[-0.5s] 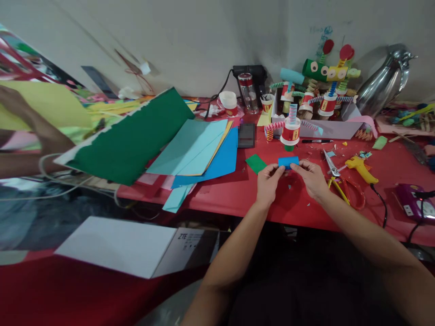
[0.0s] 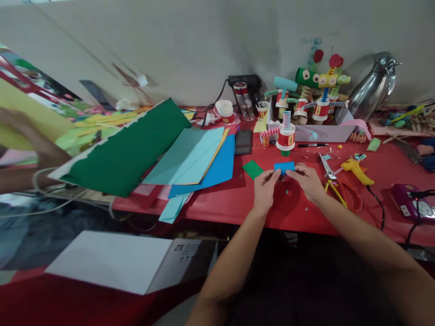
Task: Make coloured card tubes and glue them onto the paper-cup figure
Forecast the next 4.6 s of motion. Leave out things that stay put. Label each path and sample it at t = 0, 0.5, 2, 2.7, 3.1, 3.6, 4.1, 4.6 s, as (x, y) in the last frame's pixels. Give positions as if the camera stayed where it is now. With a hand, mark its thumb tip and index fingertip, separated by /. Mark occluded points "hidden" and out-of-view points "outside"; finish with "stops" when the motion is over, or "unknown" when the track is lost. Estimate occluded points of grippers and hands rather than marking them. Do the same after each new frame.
yellow hot glue gun: (356, 169) (356, 169) (355, 165) (371, 159) (319, 179) (313, 178) (313, 180) (309, 178)
left hand: (281, 169)/(281, 174) (281, 169)/(282, 172) (276, 166)/(276, 166) (282, 173)/(275, 166) (285, 175)/(275, 166) stops
right hand: (285, 170)/(286, 174) (285, 169)/(286, 175) (350, 168)/(352, 165) (355, 165)/(352, 168) (327, 188)/(308, 195) (318, 188)/(304, 197) (313, 189)/(309, 201) (309, 188)/(304, 194)

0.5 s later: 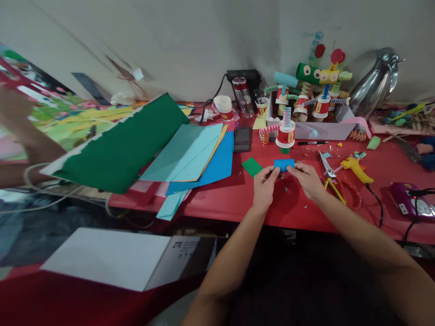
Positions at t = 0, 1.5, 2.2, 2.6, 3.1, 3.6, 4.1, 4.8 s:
yellow hot glue gun: (355, 168) (356, 163) (372, 157) (321, 177) (314, 176) stops
left hand: (281, 167)/(282, 170) (276, 164)/(275, 164) (282, 171)/(275, 163) stops
right hand: (285, 166)/(286, 173) (350, 167)/(352, 163) (356, 163)/(352, 166) (327, 186)/(308, 193) (319, 186)/(304, 195) (313, 187)/(309, 200) (309, 186)/(304, 192) (310, 185)/(307, 194)

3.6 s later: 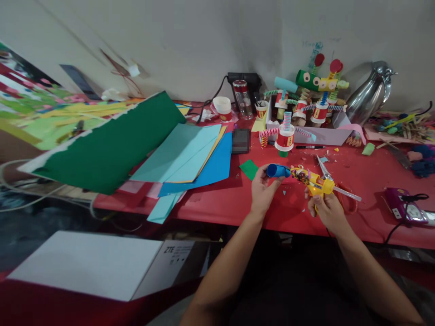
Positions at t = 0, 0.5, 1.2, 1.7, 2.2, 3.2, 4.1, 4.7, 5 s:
blue card tube: (277, 171) (277, 172) (277, 171) (277, 170) (276, 172) (277, 175) (283, 181) stops
yellow hot glue gun: (314, 182) (311, 181) (312, 181) (346, 168) (352, 181) stops
left hand: (284, 176)/(274, 167) (284, 177)/(276, 168) (283, 176)/(275, 168) (281, 175)/(271, 167) (276, 176)/(273, 167) (277, 173)/(278, 168) (283, 179)/(284, 166) (287, 182)/(286, 166) (286, 184)/(287, 167)
right hand: (313, 191)/(307, 204) (309, 191)/(302, 196) (309, 189)/(305, 197) (338, 173)/(342, 177) (293, 183)/(292, 166) (285, 180)/(280, 175) (287, 176)/(291, 175) (287, 177)/(288, 174) (287, 178)/(288, 173)

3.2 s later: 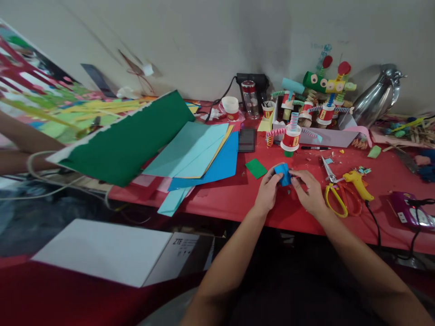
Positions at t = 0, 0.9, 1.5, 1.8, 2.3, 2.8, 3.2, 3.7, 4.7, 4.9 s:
blue card tube: (282, 174) (288, 180) (287, 181) (287, 182) (287, 182) (287, 182) (282, 178) (238, 170) (272, 170) (272, 167)
small green card piece: (256, 168) (256, 168) (256, 168) (256, 168) (256, 168) (256, 168) (256, 168) (256, 168) (279, 168) (275, 180)
left hand: (283, 173)/(283, 167) (288, 178)/(289, 166) (292, 182)/(291, 165) (291, 183)/(292, 167) (286, 173)/(293, 167) (285, 171)/(292, 167) (278, 169)/(288, 164) (226, 166)/(232, 154) (267, 163)/(273, 155) (268, 165)/(275, 156)
right hand: (291, 179)/(285, 174) (293, 176)/(296, 174) (292, 177)/(293, 174) (292, 177)/(293, 172) (291, 180)/(295, 170) (289, 183)/(294, 169) (287, 184)/(293, 167) (262, 175)/(266, 175) (287, 173)/(275, 170) (288, 179)/(274, 175)

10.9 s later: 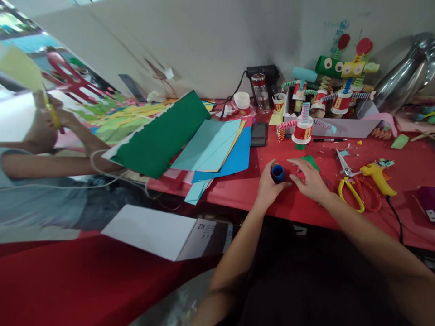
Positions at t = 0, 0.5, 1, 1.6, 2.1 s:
blue card tube: (277, 173) (277, 174) (276, 168) (302, 153) (298, 156)
left hand: (290, 182)/(277, 162) (262, 184)/(255, 170) (283, 173)/(277, 171) (297, 157)/(293, 157) (295, 158)/(292, 159)
right hand: (291, 175)/(284, 162) (270, 183)/(264, 160) (296, 157)/(295, 159) (302, 157)/(302, 149) (301, 157)/(298, 153)

